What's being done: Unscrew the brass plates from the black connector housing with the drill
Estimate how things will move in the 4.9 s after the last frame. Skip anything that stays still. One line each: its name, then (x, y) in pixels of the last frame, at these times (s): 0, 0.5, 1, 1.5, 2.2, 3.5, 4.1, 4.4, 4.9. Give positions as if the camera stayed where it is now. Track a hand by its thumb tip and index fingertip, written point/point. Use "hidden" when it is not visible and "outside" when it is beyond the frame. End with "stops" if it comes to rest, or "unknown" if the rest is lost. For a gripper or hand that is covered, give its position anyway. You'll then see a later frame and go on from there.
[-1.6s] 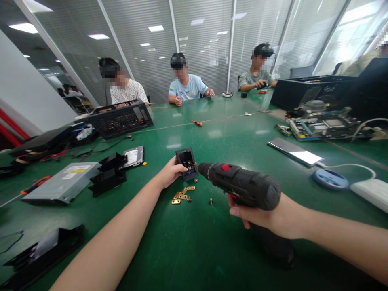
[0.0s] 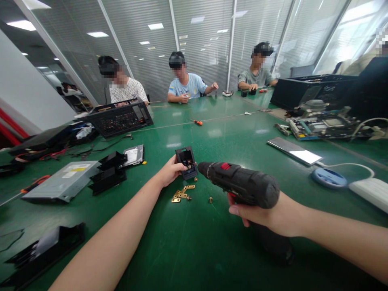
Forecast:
right hand: (228, 211)/(232, 205) (228, 210)/(234, 206) (229, 211)/(234, 206) (228, 211)/(227, 199) (228, 213)/(223, 195) (228, 212)/(229, 203) (228, 211)/(233, 209) stops

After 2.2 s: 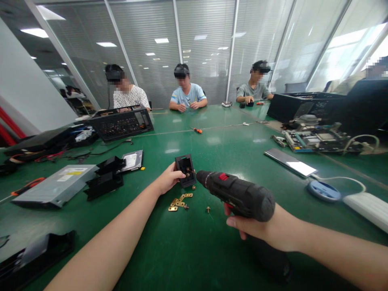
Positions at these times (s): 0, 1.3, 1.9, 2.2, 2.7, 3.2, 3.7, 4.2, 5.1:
right hand: (226, 224)/(222, 205) (226, 223)/(227, 214) (226, 222)/(231, 220) (226, 221)/(230, 217) (226, 222)/(232, 219) (226, 222)/(229, 217) (226, 221)/(218, 205) (225, 222)/(215, 194) (225, 222)/(216, 204)

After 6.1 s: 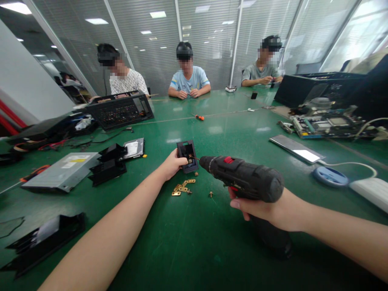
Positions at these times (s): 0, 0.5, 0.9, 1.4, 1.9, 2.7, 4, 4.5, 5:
right hand: (229, 205)/(219, 184) (229, 206)/(220, 188) (229, 205)/(223, 195) (228, 205)/(231, 203) (228, 204)/(231, 200) (228, 204)/(221, 190) (227, 205)/(218, 172) (223, 200)/(217, 170) (227, 200)/(216, 177)

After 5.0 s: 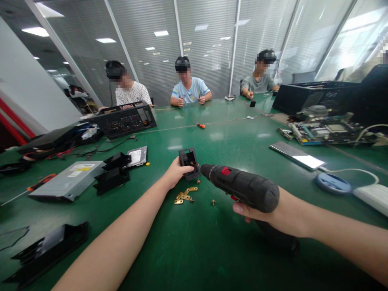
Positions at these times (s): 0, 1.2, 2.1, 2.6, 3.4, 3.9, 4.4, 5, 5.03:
right hand: (230, 208)/(218, 184) (232, 223)/(232, 205) (229, 216)/(235, 207) (229, 215)/(229, 202) (228, 213)/(216, 178) (229, 206)/(215, 168) stops

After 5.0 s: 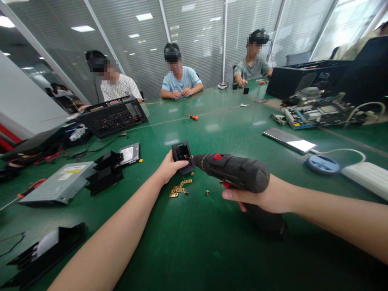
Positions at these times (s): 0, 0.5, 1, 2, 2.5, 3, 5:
black and red cordless drill: (238, 173) (237, 173) (237, 179) (276, 169) (266, 165) (268, 165) (277, 172)
black connector housing: (182, 158) (182, 158) (179, 158) (123, 188) (88, 206) stops
black connector housing: (48, 251) (48, 251) (48, 251) (48, 251) (83, 228) (115, 207) (179, 158)
right hand: (218, 196)/(205, 160) (218, 197)/(205, 160) (218, 207)/(212, 182) (259, 196)/(239, 177) (252, 186)/(235, 175) (248, 182)/(240, 175) (256, 192)/(244, 179)

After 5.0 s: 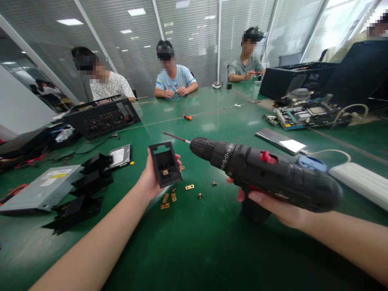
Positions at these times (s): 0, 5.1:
black and red cordless drill: (267, 176) (231, 202)
right hand: (247, 196)/(235, 183) (246, 259)/(230, 221)

